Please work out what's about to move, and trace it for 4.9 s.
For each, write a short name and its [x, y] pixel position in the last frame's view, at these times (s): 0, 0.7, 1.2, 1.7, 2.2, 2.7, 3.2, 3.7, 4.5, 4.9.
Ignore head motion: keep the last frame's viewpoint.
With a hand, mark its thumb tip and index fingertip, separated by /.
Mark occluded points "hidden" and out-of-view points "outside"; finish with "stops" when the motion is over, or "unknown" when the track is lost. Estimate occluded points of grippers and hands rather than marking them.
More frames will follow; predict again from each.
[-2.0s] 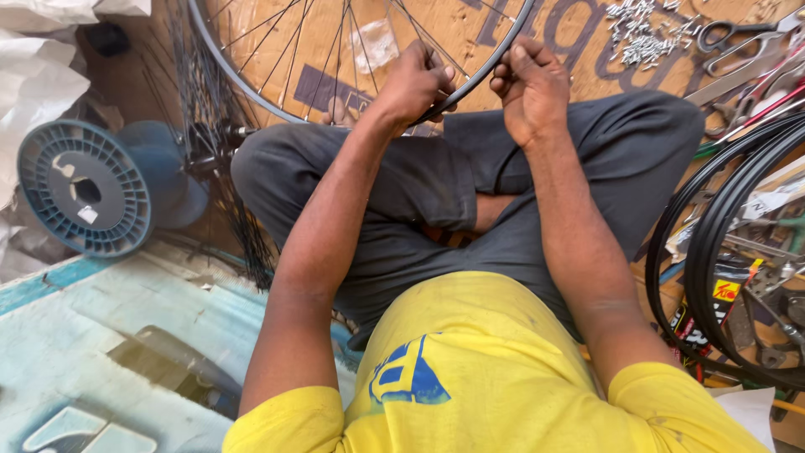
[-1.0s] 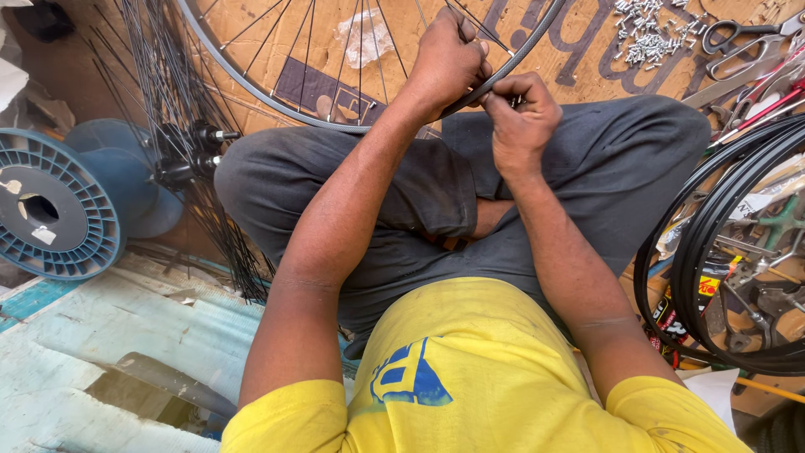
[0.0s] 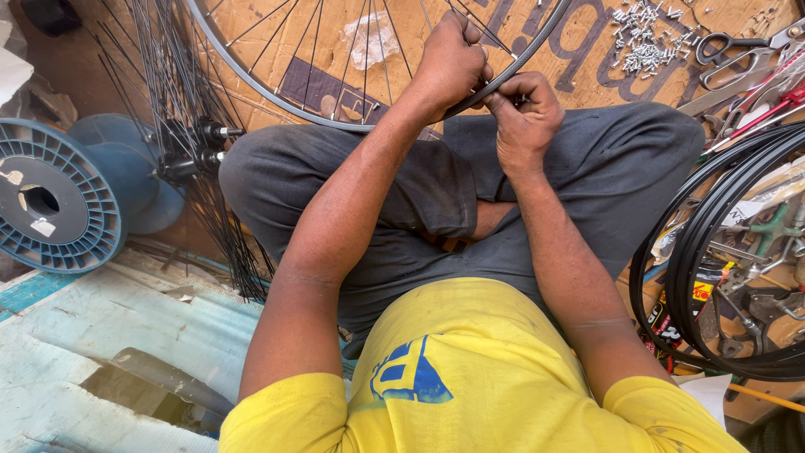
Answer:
spoked bicycle wheel: [375, 35] [374, 30] [374, 21] [388, 4] outside [488, 10] [473, 3] [458, 5] [467, 20] [443, 29]
left hand: [482, 46]/[475, 33] [486, 77]/[483, 76] [491, 53]/[475, 64] [497, 83]/[482, 86] [509, 113]/[497, 113] [509, 135]/[496, 134] [519, 128]/[506, 127] [520, 109]/[501, 115] [524, 111]/[514, 91] [508, 93]/[504, 92]
right hand: [491, 91]/[502, 94] [484, 87]/[503, 85] [492, 90]/[503, 78] [506, 104]/[513, 95] [509, 132]/[517, 126] [523, 157]/[528, 154] [543, 151]/[542, 154] [622, 53]/[622, 33] [596, 47]/[595, 42] [597, 65]/[599, 58]

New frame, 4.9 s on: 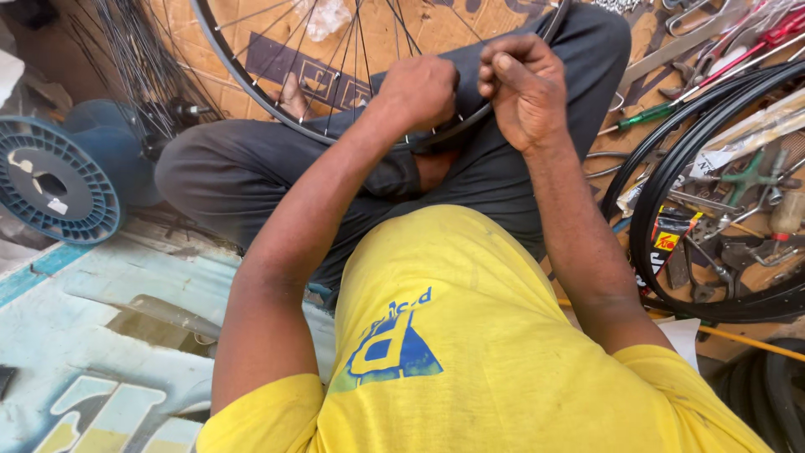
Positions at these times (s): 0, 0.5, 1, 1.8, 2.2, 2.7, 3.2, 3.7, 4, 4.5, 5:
spoked bicycle wheel: [380, 44] [374, 45] [344, 40] [357, 32] [357, 31] [347, 38] [348, 31] [352, 26] stops
left hand: [447, 92]/[445, 91] [474, 75]/[468, 68] [446, 96]/[436, 101] [446, 55]/[450, 57] [443, 54]/[447, 58] [445, 42]/[438, 45] [437, 39]/[435, 47] stops
right hand: [505, 59]/[507, 52] [501, 116]/[500, 108] [499, 126]/[500, 118] [465, 80]/[473, 78] [465, 75]/[476, 75] [452, 66]/[465, 67] [455, 66]/[464, 62] [453, 59]/[464, 56] [449, 63]/[453, 65] [454, 58]/[461, 55] [448, 61]/[466, 53]

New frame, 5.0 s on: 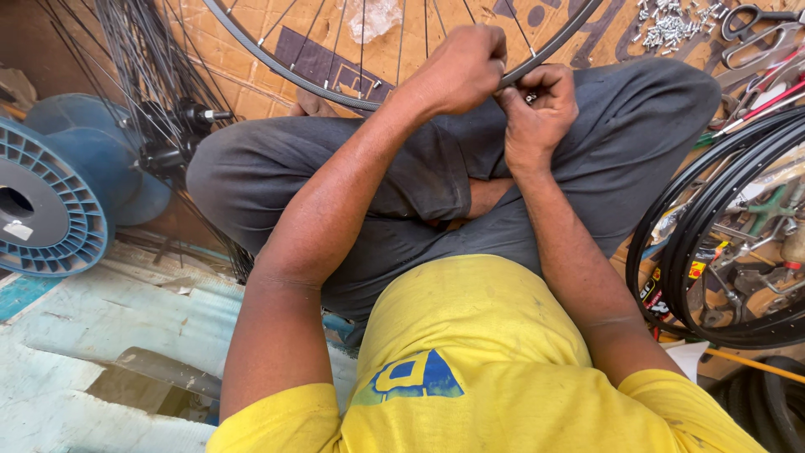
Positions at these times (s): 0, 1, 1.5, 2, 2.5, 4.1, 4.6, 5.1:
spoked bicycle wheel: [396, 30] [395, 14] [392, 12] [390, 1] outside outside outside outside
left hand: [492, 62]/[492, 63] [495, 64]/[481, 67] [494, 55]/[470, 68] [492, 74]/[482, 73] [490, 60]/[467, 71] outside outside outside
right hand: [501, 87]/[524, 83] [494, 86]/[506, 83] [497, 89]/[506, 86] [495, 93]/[505, 87] [494, 92]/[502, 87] outside unknown

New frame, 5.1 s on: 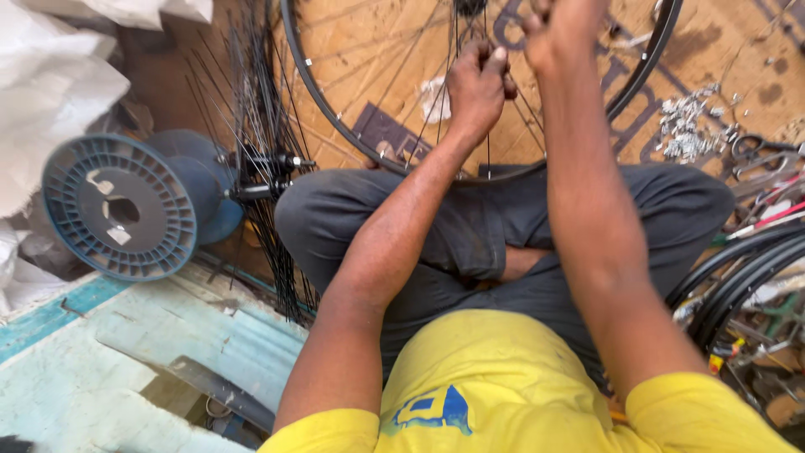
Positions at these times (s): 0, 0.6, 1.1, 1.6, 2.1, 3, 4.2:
spoked bicycle wheel: [475, 44] [459, 44] [434, 62] [437, 76] [433, 81] [436, 82] [433, 68]
left hand: [505, 45]/[506, 53] [495, 99]/[487, 91] [520, 133]/[507, 126] [525, 106]/[512, 97] [517, 105]/[506, 98] [520, 109]/[509, 101] [517, 126]/[501, 129]
right hand: outside [617, 123]/[621, 115] [587, 133]/[588, 120] [529, 153]/[530, 145] [518, 145]/[524, 146] [513, 142]/[527, 141] [519, 144]/[525, 141]

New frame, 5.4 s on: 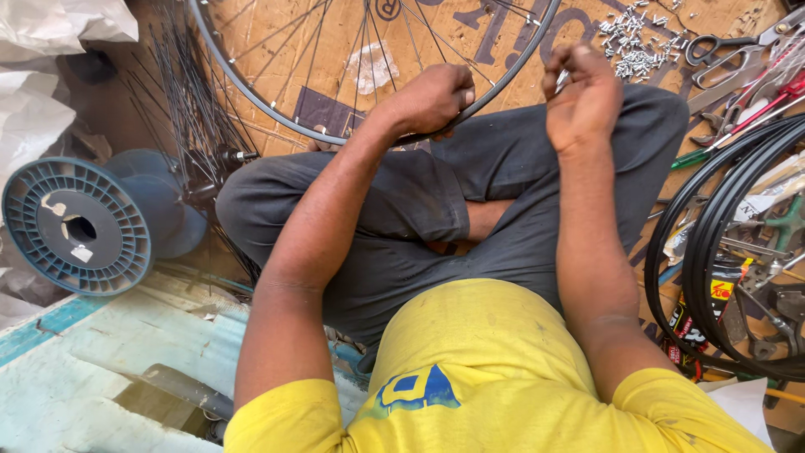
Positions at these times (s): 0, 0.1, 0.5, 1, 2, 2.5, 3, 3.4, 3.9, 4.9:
left hand: [473, 91]/[461, 106] [477, 88]/[458, 106] [442, 72]/[430, 46] [455, 48]/[460, 43] [479, 71]/[479, 83] [477, 76]/[477, 84] [479, 82]/[479, 88] [480, 77]/[478, 88] [482, 74]/[478, 85] [470, 85]/[455, 95]
right hand: [563, 62]/[562, 56] [573, 56]/[571, 45] [561, 59]/[564, 49] [552, 57]/[555, 55] [493, 99]/[499, 97] [483, 99]/[498, 96] [487, 102]/[491, 102] [485, 101]/[489, 99] [481, 100]/[486, 99] [472, 112]/[475, 108]

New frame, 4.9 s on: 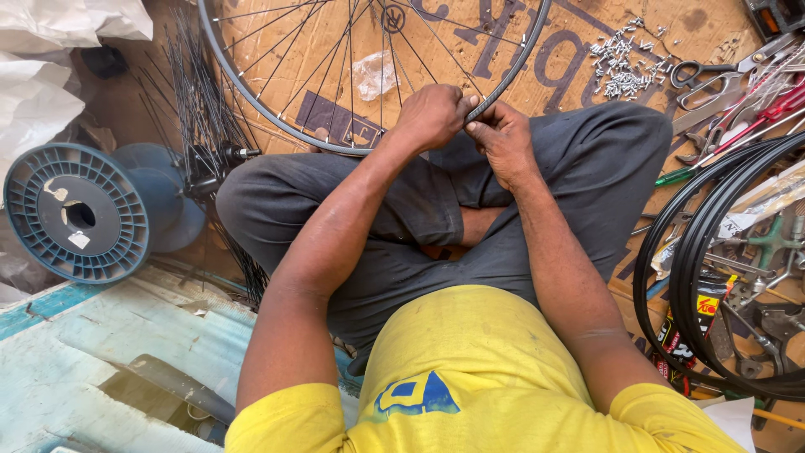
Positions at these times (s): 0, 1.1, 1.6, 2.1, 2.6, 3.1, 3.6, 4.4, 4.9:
spoked bicycle wheel: [375, 40] [369, 38] [368, 37] [382, 35] [357, 25] [350, 20] [334, 10] [320, 4] [314, 0]
left hand: [466, 98]/[451, 107] [462, 108]/[454, 115] [458, 97]/[445, 108] [465, 119]/[447, 125] [444, 120]/[433, 125] [419, 104]/[403, 108] [411, 79]/[395, 76] outside outside
right hand: [467, 124]/[470, 120] [546, 47]/[551, 34] [556, 42]/[559, 31] [566, 41]/[568, 44] [523, 39]/[525, 42] [498, 52]/[504, 55] [488, 59]/[496, 64] [476, 68]/[484, 71] [472, 62]/[479, 66]

